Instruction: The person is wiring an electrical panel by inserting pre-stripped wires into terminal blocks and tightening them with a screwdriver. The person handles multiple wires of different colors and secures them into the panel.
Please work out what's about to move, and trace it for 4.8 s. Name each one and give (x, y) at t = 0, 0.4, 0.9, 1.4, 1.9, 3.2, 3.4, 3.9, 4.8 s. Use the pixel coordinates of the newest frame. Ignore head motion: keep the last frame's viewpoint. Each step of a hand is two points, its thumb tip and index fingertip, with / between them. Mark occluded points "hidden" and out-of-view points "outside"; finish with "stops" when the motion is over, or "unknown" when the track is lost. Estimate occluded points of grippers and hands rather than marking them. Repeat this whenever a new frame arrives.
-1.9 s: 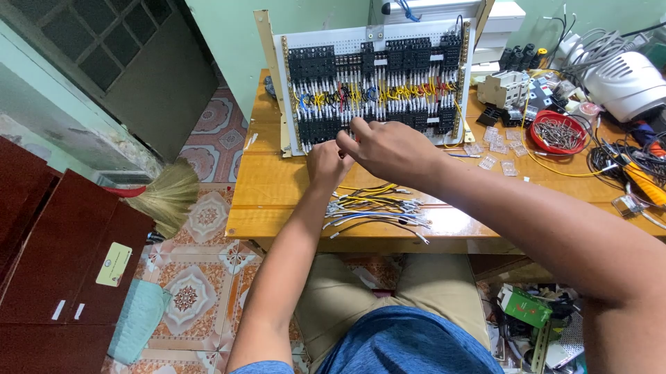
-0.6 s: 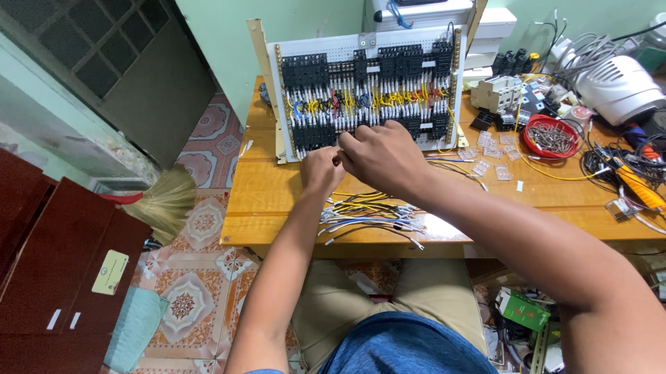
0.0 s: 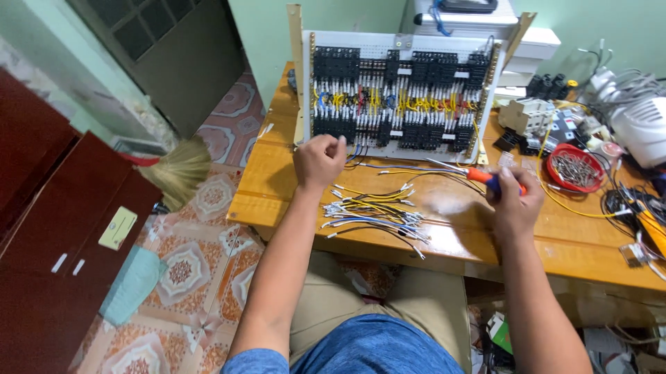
orange and blue screwdriver: (479, 177) (479, 187) (484, 186) (479, 186) (480, 185) (503, 207) (522, 210) (464, 224) (471, 201)
short black wire with white ends: hidden hidden hidden hidden (383, 194) (441, 199) (449, 198) (434, 199) (375, 187)
left hand: (342, 141)/(338, 154) (327, 144)/(311, 122) (324, 151)/(311, 120) (374, 192)/(376, 187) (375, 180)/(372, 180) (429, 200)/(430, 196) (427, 206)/(428, 203) (433, 205)/(433, 198) (383, 177)/(381, 169)
right hand: (505, 170)/(494, 176) (505, 182)/(497, 189) (510, 179)/(500, 184) (502, 178)/(494, 182) (505, 178)/(497, 182) (457, 203)/(457, 192) (474, 199)/(475, 193) (430, 217)/(430, 219) (441, 198)/(441, 207)

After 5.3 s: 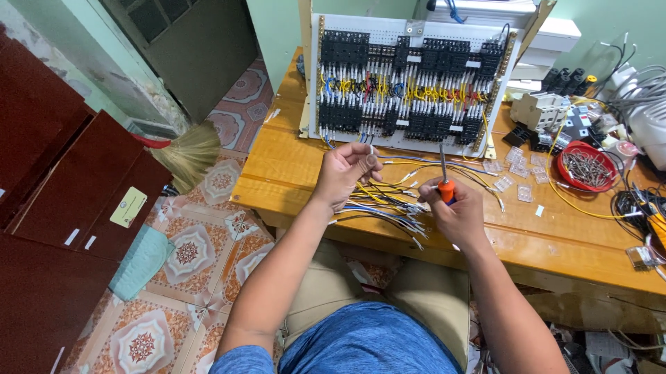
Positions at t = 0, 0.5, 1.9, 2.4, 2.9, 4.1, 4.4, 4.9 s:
orange and blue screwdriver: (445, 188) (470, 167) (371, 136) (374, 137) (381, 128) hidden hidden hidden
short black wire with white ends: (367, 170) (332, 153) (358, 167) (359, 168) (340, 150) hidden hidden hidden
left hand: (378, 156)/(376, 151) (334, 127)/(336, 122) (359, 150)/(354, 144) (357, 148)/(356, 143) (329, 141)/(327, 143) (320, 147)/(319, 147) (327, 152)/(327, 144) (326, 147)/(325, 140)
right hand: (419, 186)/(420, 191) (446, 161)/(445, 165) (369, 146)/(368, 144) (370, 145)/(370, 141) (374, 138)/(381, 119) (307, 145)/(309, 141) (298, 146)/(295, 147) (302, 142)/(299, 142)

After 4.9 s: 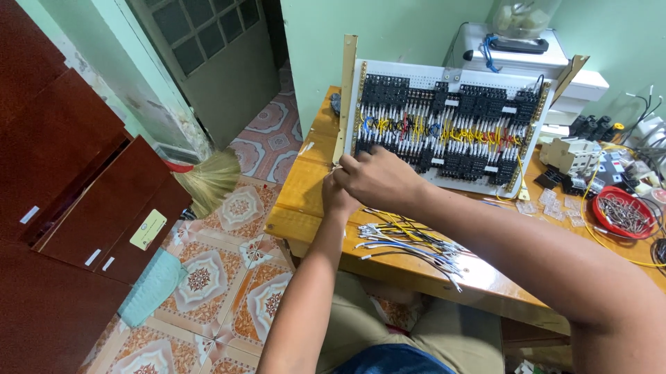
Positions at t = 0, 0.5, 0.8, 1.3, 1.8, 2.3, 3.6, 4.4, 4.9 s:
left hand: (362, 182)/(361, 175) (361, 180)/(361, 174) (361, 181)/(356, 186) (362, 179)/(359, 181) (360, 178)/(357, 182) (358, 174)/(357, 182) (365, 181)/(362, 176) (378, 182)/(379, 173) (378, 181)/(381, 171)
right hand: (351, 178)/(347, 178) (353, 174)/(351, 174) (358, 166)/(349, 163) (366, 158)/(354, 153) (369, 162)/(355, 160) (368, 168)/(359, 166) (357, 172)/(358, 172) (385, 202)/(381, 197) (404, 203)/(392, 196)

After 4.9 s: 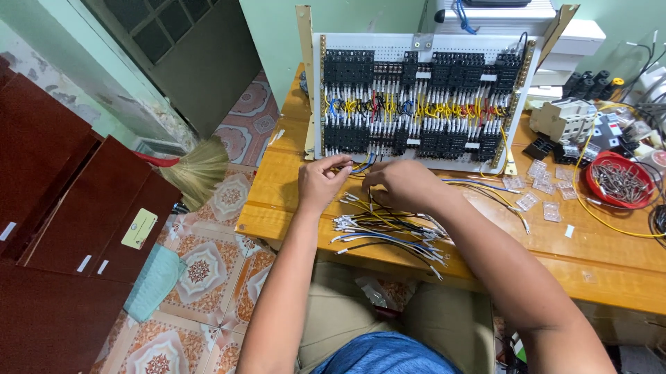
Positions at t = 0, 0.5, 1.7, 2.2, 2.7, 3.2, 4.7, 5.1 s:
orange and blue screwdriver: hidden hidden (415, 170) (423, 184) (427, 187) (431, 180) hidden hidden
short black wire with white ends: (364, 183) (363, 178) (376, 196) (382, 202) (392, 204) (393, 205) hidden hidden
left hand: (349, 169)/(351, 158) (347, 167)/(347, 158) (379, 170)/(381, 166) (379, 169)/(383, 166) (383, 169)/(385, 167) (381, 165)/(379, 168) (393, 166)/(379, 169) (378, 166)/(376, 170)
right hand: (375, 193)/(363, 185) (379, 189)/(372, 187) (396, 160)/(391, 144) (396, 155)/(393, 150) (398, 157)/(398, 157) (403, 148)/(403, 145) (385, 166)/(377, 166) (373, 169)/(371, 164)

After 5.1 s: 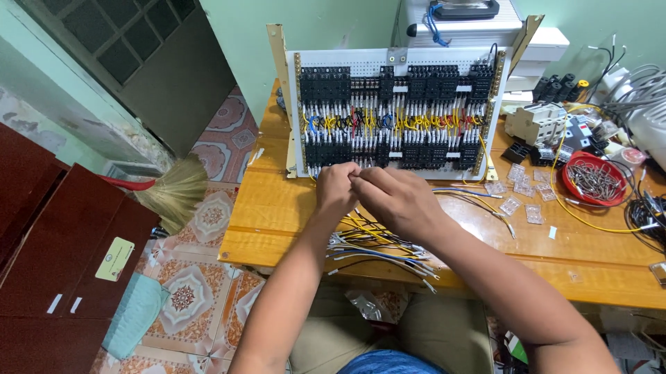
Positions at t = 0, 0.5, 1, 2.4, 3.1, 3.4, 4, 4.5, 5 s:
orange and blue screwdriver: hidden (368, 170) (370, 174) (372, 174) (367, 172) (362, 172) (386, 183) (409, 194) (399, 249)
short black wire with white ends: hidden (363, 223) (367, 227) (369, 226) (366, 226) (367, 227) (370, 226) (345, 196) (345, 196)
left hand: (362, 181)/(360, 186) (364, 183)/(362, 185) (364, 181)/(361, 186) (360, 177)/(364, 182) (359, 179)/(363, 181) (361, 178)/(366, 178) (364, 175)/(367, 177) (338, 177)/(341, 175) (329, 191)/(330, 187)
right hand: (358, 190)/(355, 185) (369, 185)/(366, 179) (375, 191)/(369, 185) (377, 190)/(364, 179) (375, 188)/(362, 178) (372, 190)/(366, 185) (374, 190)/(381, 185) (393, 206)/(401, 189) (385, 267)/(382, 229)

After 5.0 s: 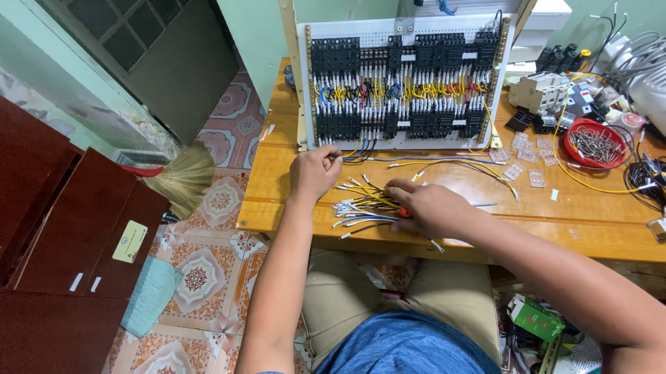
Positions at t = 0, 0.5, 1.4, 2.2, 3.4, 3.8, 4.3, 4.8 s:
orange and blue screwdriver: (407, 211) (435, 208) (464, 206) (480, 197) (405, 122) (407, 140) stops
bunch of yellow, black and blue wires: (383, 207) (401, 206) (424, 196) (430, 192) (420, 188) stops
left hand: (338, 160)/(339, 157) (343, 156)/(341, 154) (402, 208)/(408, 187) (415, 212)/(409, 184) (367, 132)/(368, 133) (376, 144)/(376, 146) (380, 151)/(377, 150) (382, 149)/(380, 146)
right hand: (394, 227)/(390, 193) (428, 214)/(425, 202) (456, 206)/(453, 199) (469, 202)/(467, 190) (386, 121)/(384, 113) (385, 142)/(383, 135) stops

